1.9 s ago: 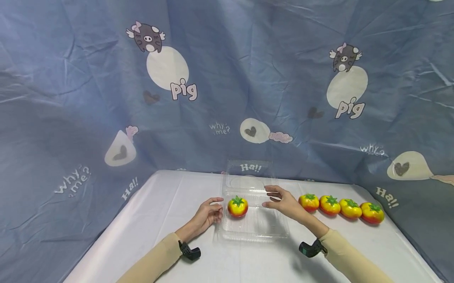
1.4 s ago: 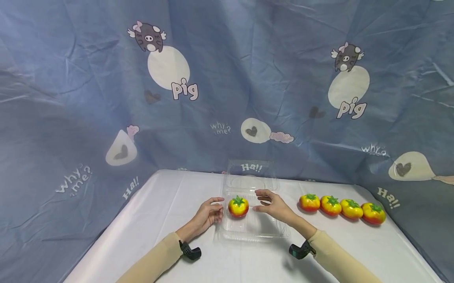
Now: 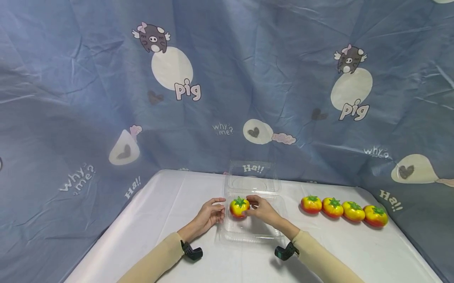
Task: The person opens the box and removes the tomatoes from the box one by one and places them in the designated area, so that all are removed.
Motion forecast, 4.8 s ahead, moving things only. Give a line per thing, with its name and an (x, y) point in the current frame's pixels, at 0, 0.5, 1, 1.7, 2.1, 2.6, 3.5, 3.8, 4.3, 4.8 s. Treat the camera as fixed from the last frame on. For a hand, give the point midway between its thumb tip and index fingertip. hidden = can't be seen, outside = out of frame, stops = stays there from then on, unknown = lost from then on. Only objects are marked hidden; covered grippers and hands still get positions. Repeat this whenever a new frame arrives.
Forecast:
yellow and red tomato: (240, 208) (238, 209) (237, 209) (240, 206) (242, 206) (242, 208) (257, 208) (262, 209) (272, 210) (288, 209)
right hand: (241, 205) (237, 208) (236, 208) (240, 206) (240, 205) (241, 207) (256, 206) (262, 208) (272, 208) (288, 208)

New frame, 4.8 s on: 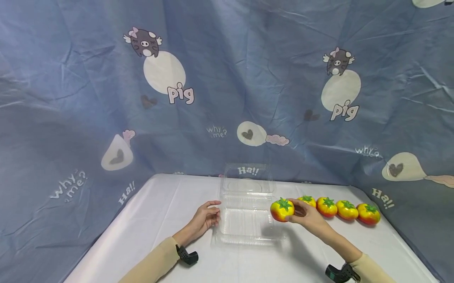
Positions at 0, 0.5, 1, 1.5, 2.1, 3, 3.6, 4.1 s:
yellow and red tomato: (282, 210) (291, 211) (301, 211) (311, 213) (325, 218) (333, 221) stops
right hand: (282, 208) (291, 210) (301, 210) (312, 212) (326, 217) (334, 220) stops

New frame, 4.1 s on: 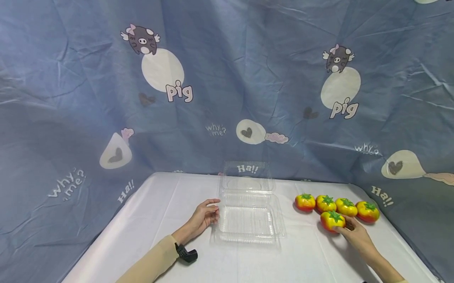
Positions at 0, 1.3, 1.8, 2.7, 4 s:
right hand: (334, 220) (334, 220) (334, 220) (337, 220) (336, 210)

